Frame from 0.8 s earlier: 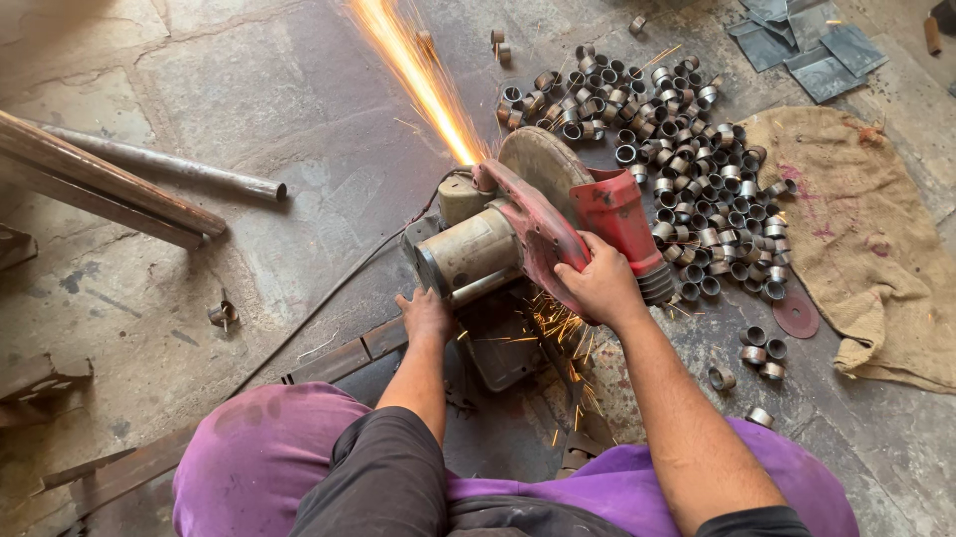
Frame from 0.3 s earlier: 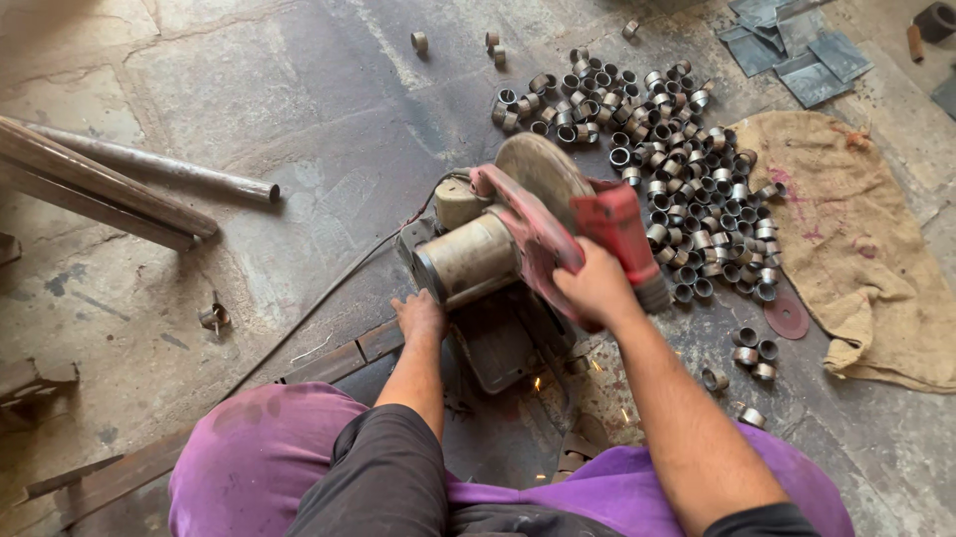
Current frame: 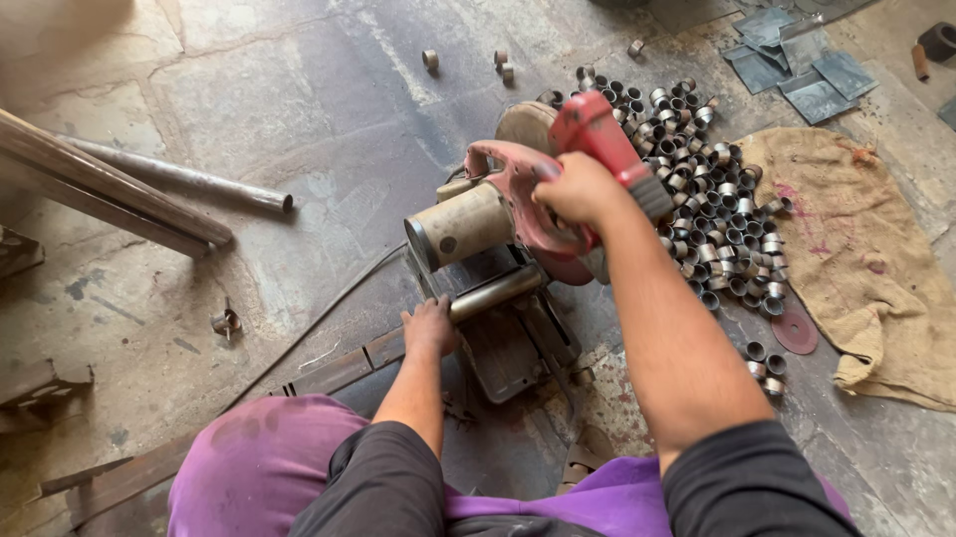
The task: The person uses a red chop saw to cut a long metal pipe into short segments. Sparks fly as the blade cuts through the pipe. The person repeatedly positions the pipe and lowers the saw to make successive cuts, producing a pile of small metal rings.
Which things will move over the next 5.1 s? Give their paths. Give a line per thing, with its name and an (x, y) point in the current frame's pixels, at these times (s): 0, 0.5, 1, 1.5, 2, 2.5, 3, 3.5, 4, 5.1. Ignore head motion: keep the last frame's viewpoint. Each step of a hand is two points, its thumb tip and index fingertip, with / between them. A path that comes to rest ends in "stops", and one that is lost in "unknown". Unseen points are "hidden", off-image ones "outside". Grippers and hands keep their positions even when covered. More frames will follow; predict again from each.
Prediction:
red chop saw: (530, 194) (518, 177) (522, 183) (528, 199) (528, 202) (528, 204) (531, 204) (531, 208) (532, 213) (533, 221)
left hand: (453, 334)/(445, 301) (461, 315)/(456, 285) (460, 312)/(449, 295) (462, 314)/(450, 295) (462, 315)/(450, 295) (463, 315)/(452, 295) (465, 317)/(452, 297) (460, 313)/(453, 295) stops
right hand: (538, 198)/(542, 193) (526, 175)/(532, 169) (533, 182)/(536, 179) (541, 207)/(547, 199) (540, 209)/(549, 202) (544, 211)/(553, 204) (546, 215)/(554, 207) (546, 220)/(556, 207) (547, 227)/(559, 204) (550, 246)/(564, 222)

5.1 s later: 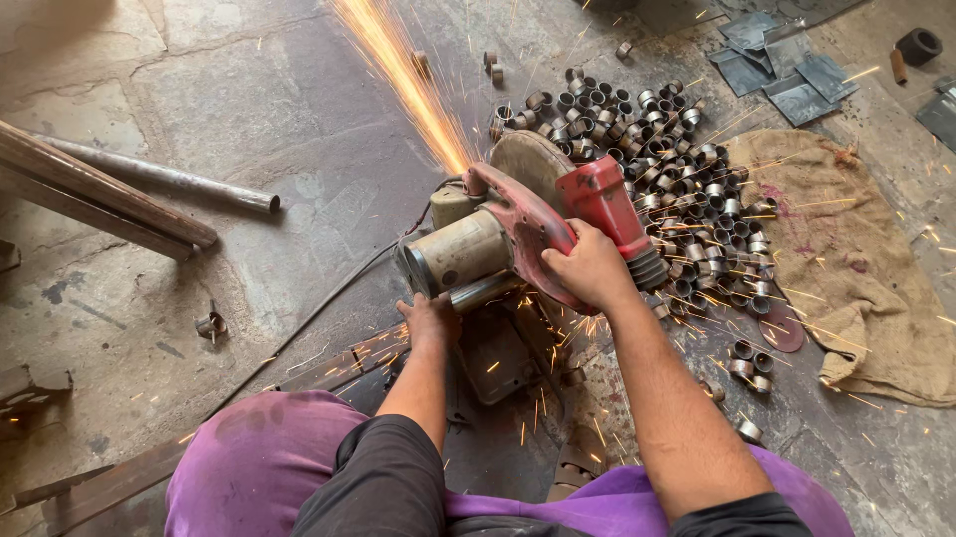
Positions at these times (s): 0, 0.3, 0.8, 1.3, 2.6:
right hand: (546, 253)/(559, 228) (547, 258)/(561, 235) (548, 266)/(560, 242) (549, 270)/(561, 247) (551, 283)/(565, 257)

